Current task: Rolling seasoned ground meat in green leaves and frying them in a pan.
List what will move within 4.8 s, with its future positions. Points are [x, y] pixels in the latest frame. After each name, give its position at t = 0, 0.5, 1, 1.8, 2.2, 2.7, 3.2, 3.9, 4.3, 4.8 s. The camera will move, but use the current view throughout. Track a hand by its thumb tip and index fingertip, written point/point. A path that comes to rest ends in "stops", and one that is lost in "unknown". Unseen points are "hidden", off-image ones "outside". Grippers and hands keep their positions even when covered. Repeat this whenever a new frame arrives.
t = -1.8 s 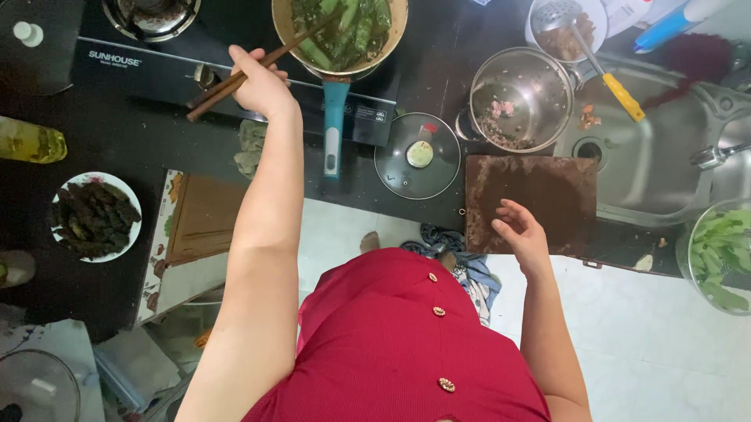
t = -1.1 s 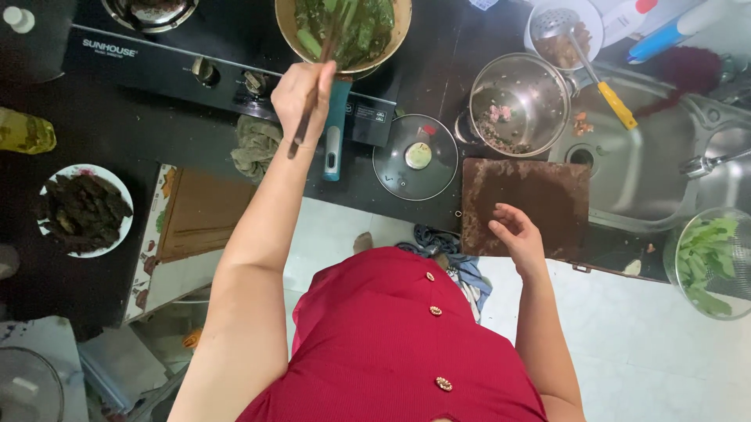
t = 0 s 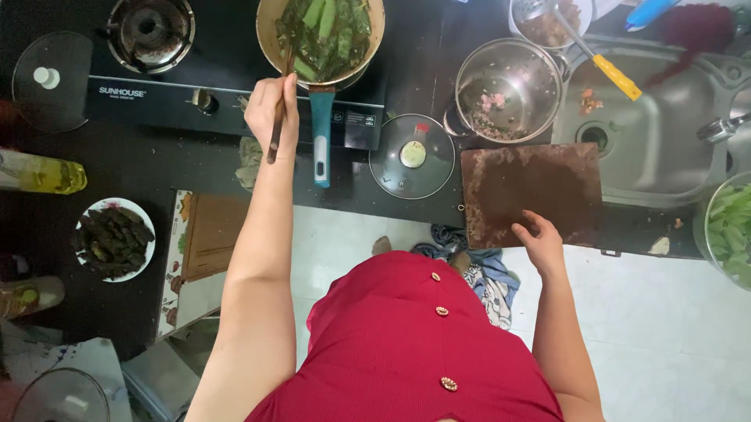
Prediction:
long wooden chopsticks: [282, 94] [321, 116] [310, 112] [261, 135] [259, 147] [266, 148] [252, 133] [296, 91] [319, 83] [266, 91]
left hand: [293, 77]/[289, 83] [340, 106]/[330, 109] [327, 102]/[320, 102] [221, 131]/[250, 132] [217, 158]/[248, 140] [229, 158]/[244, 160] [225, 125]/[247, 132] [323, 70]/[314, 72] [340, 61]/[327, 74] [237, 72]/[265, 85]
right hand: [514, 227]/[525, 213] [514, 227]/[525, 213] [516, 225]/[529, 211] [509, 223]/[520, 207] [516, 223]/[525, 207] [516, 228]/[524, 210] [523, 231]/[531, 215] stops

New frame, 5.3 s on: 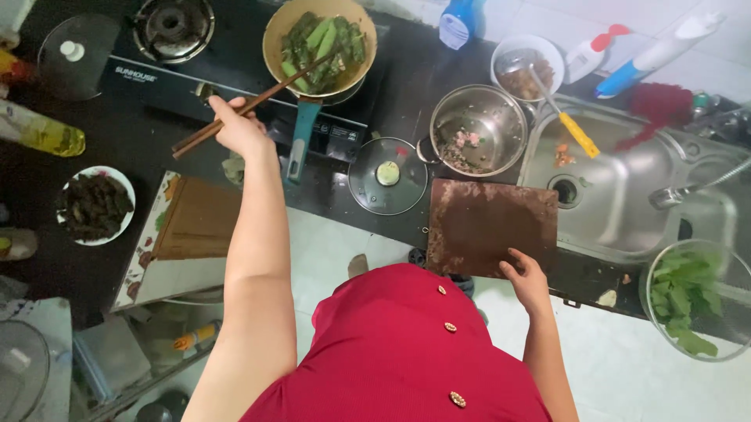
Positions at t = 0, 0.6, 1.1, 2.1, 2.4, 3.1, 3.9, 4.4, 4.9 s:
long wooden chopsticks: [252, 103] [251, 107] [253, 111] [254, 110] [256, 109] [268, 114] [282, 110] [289, 104] [298, 109]
left hand: [209, 99]/[239, 106] [205, 111]/[234, 113] [210, 109]/[239, 114] [209, 115]/[235, 118] [211, 123]/[231, 123] [272, 91]/[278, 102] [293, 88]/[297, 101] [281, 87]/[288, 98] [301, 91]/[304, 101]

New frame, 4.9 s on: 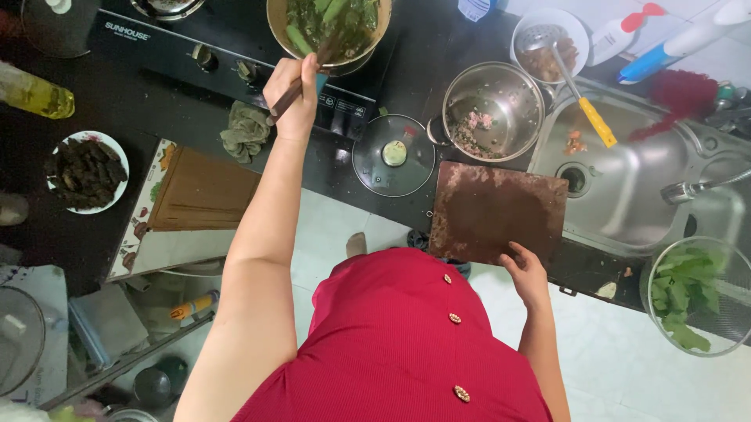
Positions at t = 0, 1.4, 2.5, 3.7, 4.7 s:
long wooden chopsticks: [305, 76] [264, 62] [268, 46] [287, 54] [317, 73]
left hand: [310, 55]/[312, 67] [275, 36]/[272, 48] [270, 17]/[267, 42] [294, 26]/[289, 43] [347, 51]/[338, 59]

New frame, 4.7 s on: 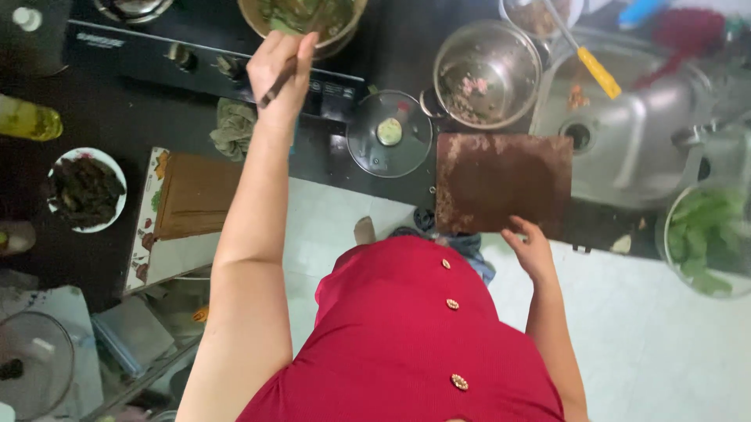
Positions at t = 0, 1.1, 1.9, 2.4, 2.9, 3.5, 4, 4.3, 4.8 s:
long wooden chopsticks: [291, 64] [379, 124] [440, 141] stops
glossy green leaf: hidden hidden hidden hidden hidden [550, 217] [498, 182] [482, 160] [519, 185]
left hand: [311, 36]/[304, 46] [364, 134]/[370, 122] [348, 116]/[360, 104] [352, 125]/[363, 116] [396, 143]/[409, 137] [555, 206]/[554, 204] [499, 159]/[493, 172] [478, 138]/[476, 150] [510, 172]/[512, 169]
right hand: [503, 233]/[513, 219] [496, 259]/[508, 248] [574, 285]/[587, 276] [652, 252]/[672, 255] unknown

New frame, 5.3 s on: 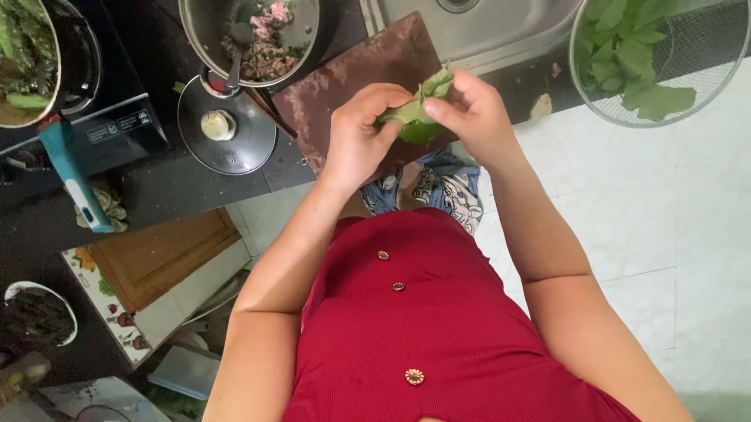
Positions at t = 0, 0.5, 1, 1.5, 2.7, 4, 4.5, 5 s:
glossy green leaf: [413, 124] [375, 85] [421, 79] [415, 99] [404, 111] [394, 85] [398, 89] [399, 91]
green leaf with pale underside: [429, 94] [433, 92] [428, 83] [403, 81] [405, 96] [396, 79] [398, 84] [400, 87]
left hand: [396, 122]/[405, 98] [364, 100]/[362, 73] [422, 108]/[412, 74] [385, 87]/[388, 72] [400, 106]/[391, 82] [387, 96]/[374, 87] [386, 96]/[382, 85] [311, 42]/[310, 43]
right hand: [431, 108]/[425, 86] [442, 92]/[434, 72] [440, 85]/[429, 82] [442, 91]/[427, 93] [415, 101]/[426, 92] [406, 86]/[418, 56] [408, 103]/[397, 87] [404, 112]/[396, 86]

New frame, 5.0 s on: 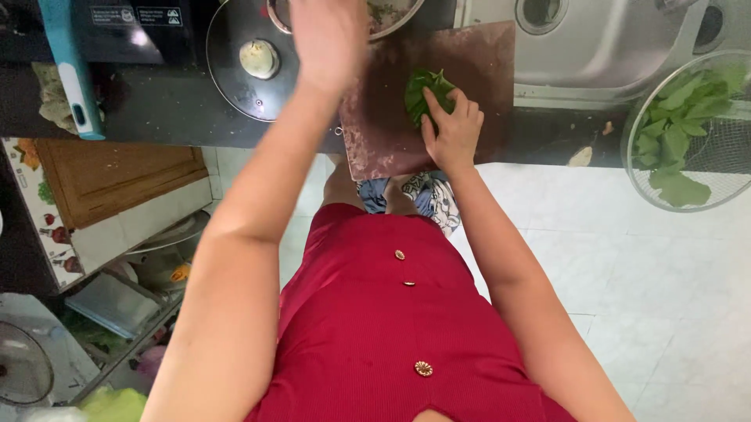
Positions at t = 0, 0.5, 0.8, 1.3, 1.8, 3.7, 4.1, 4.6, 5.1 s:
small metal spoon: hidden hidden outside outside hidden hidden hidden [382, 17] [402, 68]
left hand: [357, 15]/[355, 16] outside [369, 14]/[368, 13] [370, 25]/[369, 24] outside [383, 7]/[379, 9] [385, 42]/[383, 40] [382, 15]/[378, 32] [358, 85]/[372, 84]
right hand: [425, 118]/[426, 90] [426, 122]/[428, 95] [426, 123]/[429, 95] [428, 124]/[432, 98] [428, 126]/[433, 100] [430, 128]/[434, 103] [431, 126]/[436, 101] [432, 125]/[440, 96] [431, 125]/[446, 92]

